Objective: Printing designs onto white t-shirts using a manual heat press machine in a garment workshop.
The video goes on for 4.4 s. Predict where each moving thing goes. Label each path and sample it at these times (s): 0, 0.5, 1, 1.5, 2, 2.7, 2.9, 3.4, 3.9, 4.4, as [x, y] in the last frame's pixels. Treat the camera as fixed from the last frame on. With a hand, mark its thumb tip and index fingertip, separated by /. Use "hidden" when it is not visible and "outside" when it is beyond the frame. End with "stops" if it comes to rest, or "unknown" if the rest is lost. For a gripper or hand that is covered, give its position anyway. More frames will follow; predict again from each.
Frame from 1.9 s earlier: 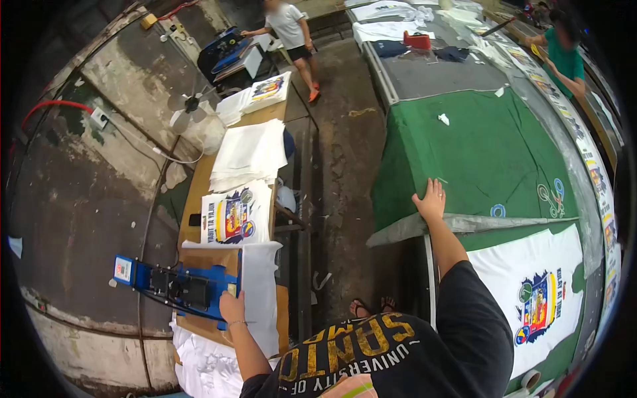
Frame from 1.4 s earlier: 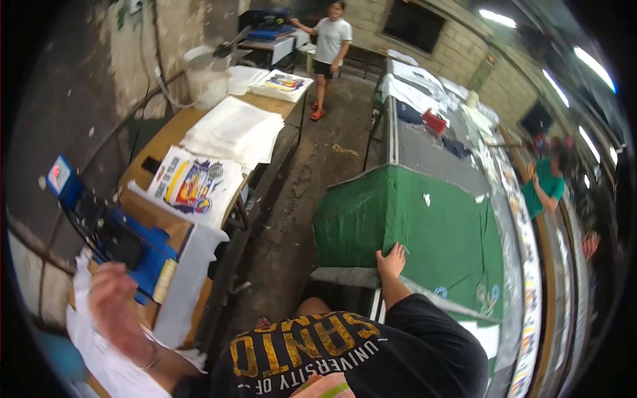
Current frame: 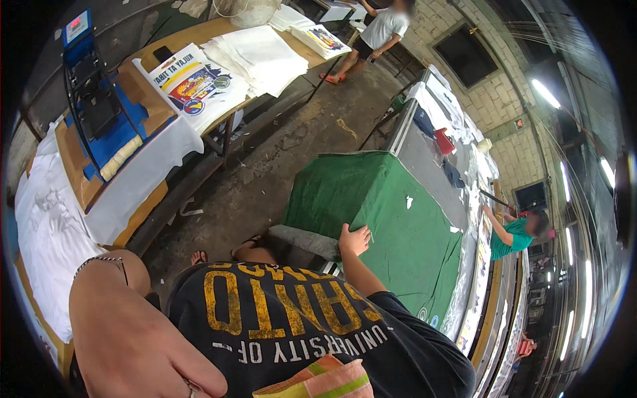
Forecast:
left hand: outside outside/[139, 378] outside unknown

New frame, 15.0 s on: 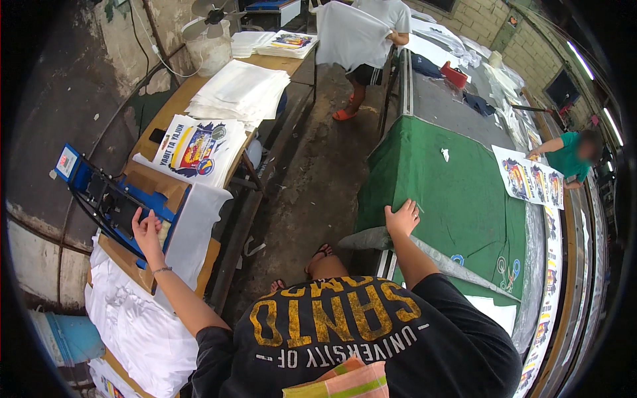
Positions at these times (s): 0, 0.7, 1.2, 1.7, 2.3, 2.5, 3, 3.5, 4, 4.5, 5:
blue heat press with lever handle: [124, 211] [124, 211] [124, 211] [124, 211] [125, 218] [125, 217] [124, 214] [99, 205] [89, 191] stops
white transfer paper sheet: hidden hidden hidden hidden hidden hidden hidden hidden [159, 227] [141, 218] [142, 216]
left hand: [150, 212]/[142, 208] [151, 212]/[143, 208] [151, 212]/[143, 208] [173, 223]/[152, 225] [167, 246]/[166, 243] [173, 250]/[172, 250] [172, 252]/[169, 252] [120, 235]/[104, 222] unknown

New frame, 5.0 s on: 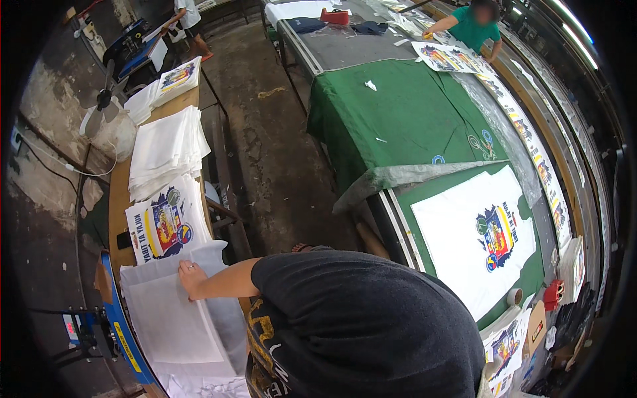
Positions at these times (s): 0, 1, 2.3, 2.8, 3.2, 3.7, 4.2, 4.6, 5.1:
white transfer paper sheet: [169, 316] [169, 317] [142, 206] [155, 147] [155, 144] [150, 148] [150, 148] hidden hidden
white t-shirt with colorful print: [219, 318] [219, 318] [219, 318] [219, 318] [219, 318] [196, 331] [172, 350] outside outside
left hand: [257, 322]/[260, 322] [260, 312]/[264, 314] [222, 264]/[231, 260] [220, 234]/[227, 233] [225, 247]/[232, 245] [239, 397]/[243, 395] outside outside [488, 291]/[483, 303]
right hand: [193, 300]/[182, 268] [183, 292]/[183, 265] [163, 169]/[162, 160] [176, 119]/[177, 114] [178, 117]/[185, 100] [175, 233]/[181, 240] [137, 236]/[136, 235] [170, 353]/[175, 349] outside

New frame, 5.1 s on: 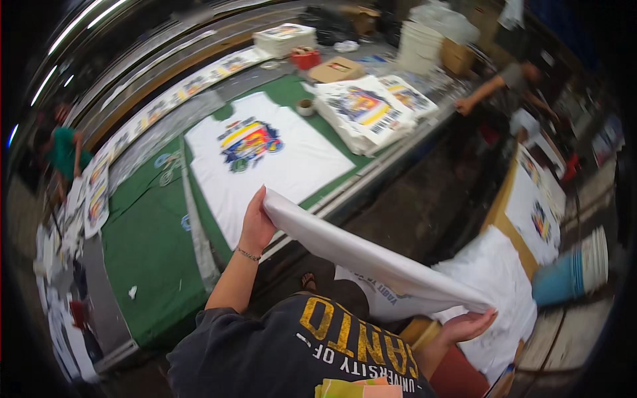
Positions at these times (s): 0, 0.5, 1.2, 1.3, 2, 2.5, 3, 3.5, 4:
white t-shirt with colorful print: [373, 267] [176, 141] [214, 61] [215, 51] [263, 105] [281, 118] [306, 126] [406, 105] [406, 105]
plain white t-shirt: hidden hidden hidden hidden hidden hidden hidden [522, 288] [482, 310]
left hand: [263, 190]/[276, 190] [128, 154]/[132, 151] [130, 89]/[131, 91] [124, 86]/[129, 85] [211, 201]/[211, 206] [245, 245]/[233, 238] [246, 258]/[235, 247] [273, 193]/[270, 175] [439, 220]/[443, 214]
right hand: [490, 314]/[493, 305] [428, 89]/[427, 89] [296, 13]/[294, 16] [300, 9]/[298, 12] [338, 118]/[339, 121] [371, 168]/[365, 161] [378, 169]/[372, 160] [460, 232]/[462, 229] [474, 375]/[477, 374]

